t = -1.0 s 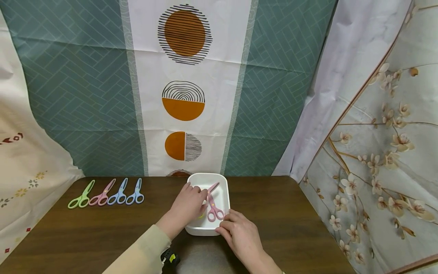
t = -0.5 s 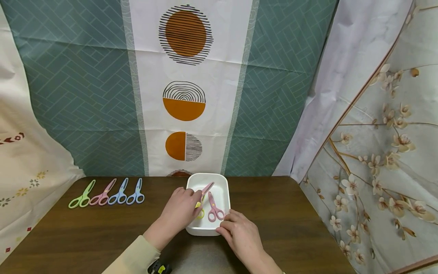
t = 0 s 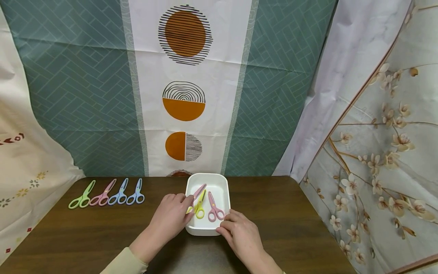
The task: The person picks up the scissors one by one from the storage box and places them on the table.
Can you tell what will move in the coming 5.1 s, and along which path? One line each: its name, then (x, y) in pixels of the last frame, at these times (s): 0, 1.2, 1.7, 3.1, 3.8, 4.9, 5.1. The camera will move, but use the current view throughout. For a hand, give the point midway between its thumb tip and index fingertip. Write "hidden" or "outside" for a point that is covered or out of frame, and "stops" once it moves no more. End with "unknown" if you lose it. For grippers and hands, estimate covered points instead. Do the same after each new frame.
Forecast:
pink scissors: (194, 196) (177, 197) (172, 201) (167, 209) stops
left hand: (190, 207) (174, 208) (169, 210) (164, 221) (165, 224) (168, 237) (167, 236)

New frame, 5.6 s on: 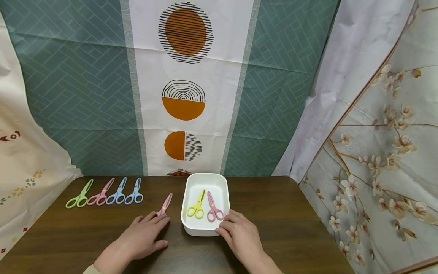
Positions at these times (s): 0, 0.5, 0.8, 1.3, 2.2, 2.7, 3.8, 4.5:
pink scissors: (164, 209) (162, 203) (160, 200) (159, 195) (157, 190) (155, 190) stops
left hand: (167, 233) (166, 225) (168, 220) (168, 212) (166, 204) (164, 204) stops

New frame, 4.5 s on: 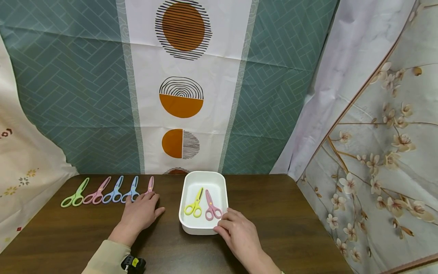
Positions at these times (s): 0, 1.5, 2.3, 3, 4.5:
left hand: (159, 203) (175, 198) (197, 208) (201, 210) (198, 212)

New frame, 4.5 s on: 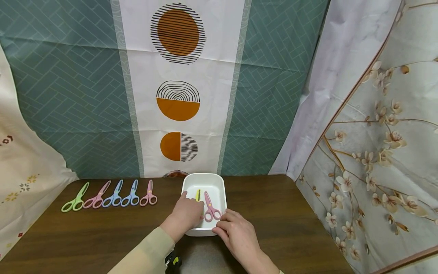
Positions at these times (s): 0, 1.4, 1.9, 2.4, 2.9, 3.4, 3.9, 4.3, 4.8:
yellow scissors: (198, 199) (200, 199) (200, 199) (201, 199) (201, 196) (193, 195) (184, 195) (174, 199) (166, 204)
left hand: (197, 214) (197, 214) (198, 213) (198, 212) (199, 211) (191, 210) (181, 210) (172, 214) (165, 219)

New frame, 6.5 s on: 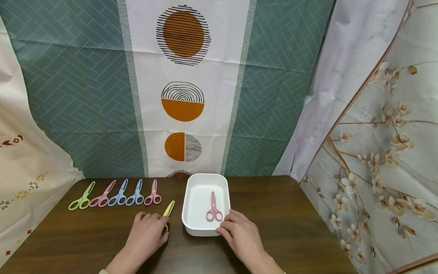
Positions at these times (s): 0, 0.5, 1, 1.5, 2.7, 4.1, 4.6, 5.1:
yellow scissors: (166, 215) (165, 216) (166, 217) (166, 217) (165, 217) (170, 202) (171, 196) (170, 192)
left hand: (164, 229) (164, 229) (166, 230) (167, 236) (167, 241) (174, 220) (177, 210) (176, 207)

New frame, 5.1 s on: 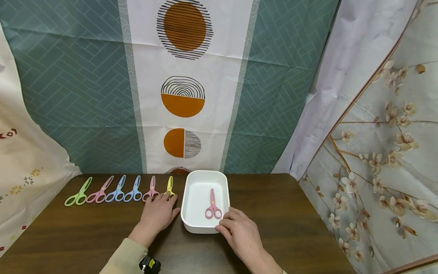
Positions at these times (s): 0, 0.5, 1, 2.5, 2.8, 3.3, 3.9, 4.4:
left hand: (175, 204) (175, 202) (175, 202) (180, 193) (192, 199) (202, 205) (208, 209) (209, 210)

